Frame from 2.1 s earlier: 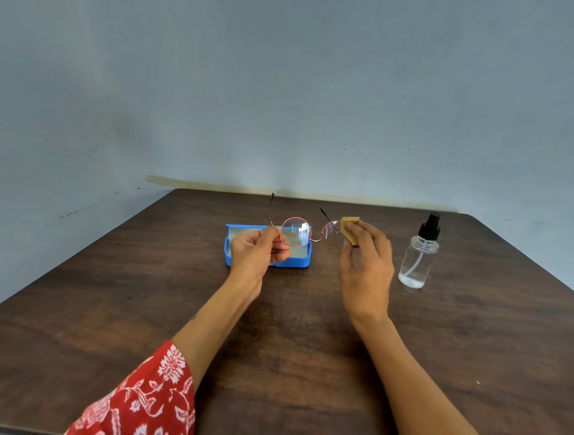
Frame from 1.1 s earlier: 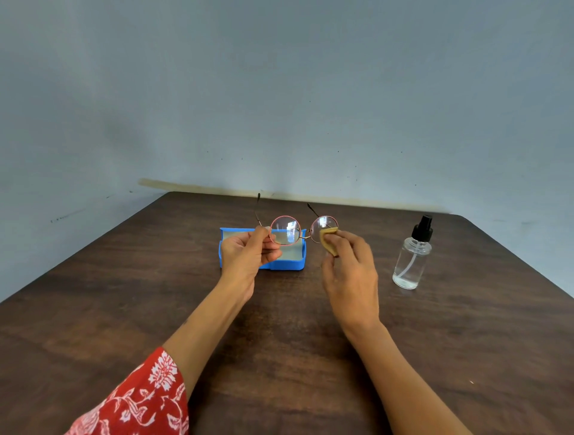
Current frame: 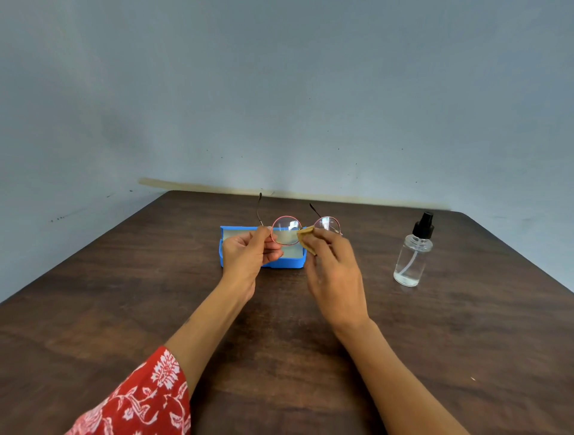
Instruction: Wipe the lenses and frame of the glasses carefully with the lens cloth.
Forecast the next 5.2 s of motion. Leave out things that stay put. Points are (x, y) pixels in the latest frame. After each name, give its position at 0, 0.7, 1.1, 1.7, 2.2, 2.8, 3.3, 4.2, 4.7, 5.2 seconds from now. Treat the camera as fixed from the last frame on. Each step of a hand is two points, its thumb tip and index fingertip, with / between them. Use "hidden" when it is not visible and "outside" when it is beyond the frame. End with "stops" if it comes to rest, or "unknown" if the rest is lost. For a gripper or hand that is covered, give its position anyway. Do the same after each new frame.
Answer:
metal-framed glasses: (304, 231) (309, 237) (309, 237) (307, 235) (305, 233) (309, 236) (304, 229) (316, 262) (312, 265) (310, 265)
yellow lens cloth: (306, 239) (341, 231) (344, 231) (315, 239) (308, 240) (322, 231) (306, 245) (342, 254) (350, 251) (348, 254)
left hand: (269, 228)/(276, 237) (274, 230)/(279, 239) (273, 229)/(278, 237) (270, 230)/(277, 238) (269, 229)/(276, 238) (272, 231)/(278, 238) (265, 224)/(271, 233) (285, 252)/(281, 262) (279, 261)/(280, 254) (278, 262)/(277, 257)
right hand: (312, 254)/(308, 235) (343, 246)/(341, 227) (345, 247)/(344, 229) (320, 255)/(315, 237) (313, 259)/(309, 241) (328, 249)/(323, 229) (310, 257)/(306, 244) (356, 250)/(346, 248) (337, 257)/(347, 245) (364, 242)/(345, 250)

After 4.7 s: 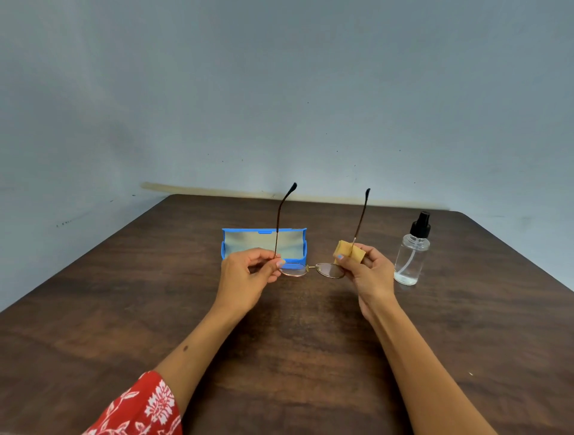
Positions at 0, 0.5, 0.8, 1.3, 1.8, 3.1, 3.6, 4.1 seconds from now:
yellow lens cloth: (349, 252) (347, 255) (339, 250) (352, 240) (348, 243) (357, 218) (352, 227) (351, 230)
left hand: (280, 263)/(280, 256) (279, 264)/(278, 259) (273, 264)/(272, 255) (277, 269)/(281, 264) (276, 270)/(282, 268) (281, 272)/(285, 272) stops
right hand: (337, 258)/(347, 246) (362, 244)/(344, 251) (338, 248)/(341, 244) (347, 242)/(359, 231) (344, 246)/(348, 234) (353, 218)/(357, 209) (349, 227)/(356, 219) (349, 229)/(354, 221)

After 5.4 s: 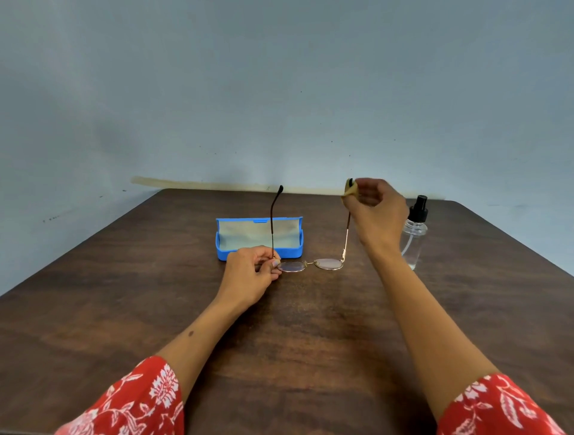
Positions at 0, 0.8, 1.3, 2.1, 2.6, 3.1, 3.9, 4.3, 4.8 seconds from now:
yellow lens cloth: (351, 189) (344, 236) (339, 233) (351, 200) (351, 197) (351, 196) (342, 228) (340, 244) (354, 184)
right hand: (346, 191)/(352, 183) (340, 236)/(346, 228) (337, 233)/(342, 229) (347, 206)/(354, 193) (347, 200)/(353, 189) (346, 202)/(353, 189) (339, 227)/(344, 222) (337, 243)/(341, 238) (349, 187)/(354, 178)

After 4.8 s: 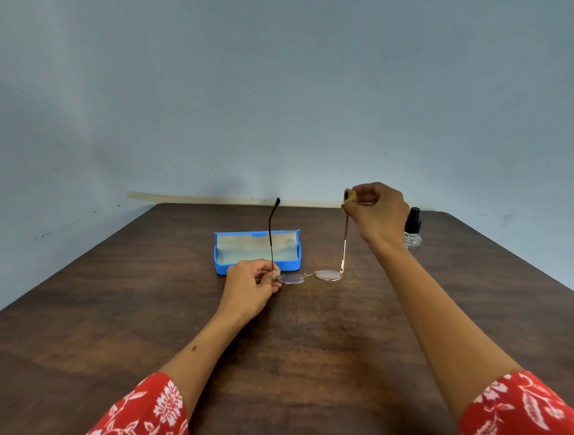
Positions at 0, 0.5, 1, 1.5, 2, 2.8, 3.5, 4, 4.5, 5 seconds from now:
yellow lens cloth: (350, 197) (316, 196) (272, 245) (274, 232) (272, 244) (272, 240) (273, 239) (274, 239) (272, 232) (276, 218)
right hand: (346, 200)/(350, 191) (316, 199)/(315, 188) (271, 248)/(272, 239) (272, 234)/(272, 228) (272, 245)/(271, 241) (271, 239)/(270, 236) (271, 242)/(270, 235) (271, 241)/(269, 236) (270, 234)/(269, 230) (273, 218)/(274, 217)

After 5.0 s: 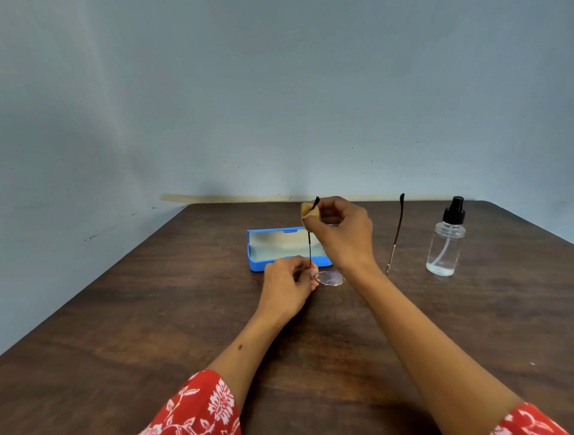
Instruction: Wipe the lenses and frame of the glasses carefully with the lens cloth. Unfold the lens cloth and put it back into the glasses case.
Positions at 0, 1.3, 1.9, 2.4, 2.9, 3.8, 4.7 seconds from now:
metal-framed glasses: (348, 275) (348, 272) (360, 271) (407, 284) (406, 288) stops
yellow lens cloth: (309, 212) (313, 191) (397, 258) (444, 274) (450, 282) (339, 318) (298, 316)
left hand: (309, 269)/(318, 273) (308, 267)/(316, 272) (319, 267)/(327, 270) (371, 276)/(369, 273) (371, 282)/(366, 272) (331, 310)/(328, 301) (308, 287)/(301, 301)
right hand: (307, 212)/(309, 211) (310, 191)/(309, 185) (396, 259)/(394, 253) (439, 274)/(441, 273) (447, 282)/(446, 273) (341, 304)/(329, 296) (320, 271)/(318, 278)

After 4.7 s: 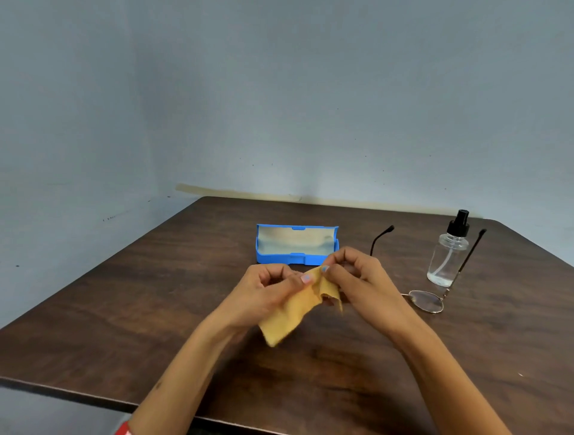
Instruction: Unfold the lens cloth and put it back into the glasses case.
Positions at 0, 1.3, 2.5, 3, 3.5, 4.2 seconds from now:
yellow lens cloth: (299, 305) (299, 247) (294, 252) stops
left hand: (311, 278)/(303, 292) (274, 239)/(265, 244) (265, 249)/(262, 239) (261, 239)/(258, 234) (258, 249)/(249, 224) (361, 272)/(344, 259)
right hand: (323, 266)/(321, 272) (330, 239)/(337, 242) (325, 248)/(332, 246) (321, 239)/(323, 246) (316, 257)/(310, 239) (495, 285)/(499, 265)

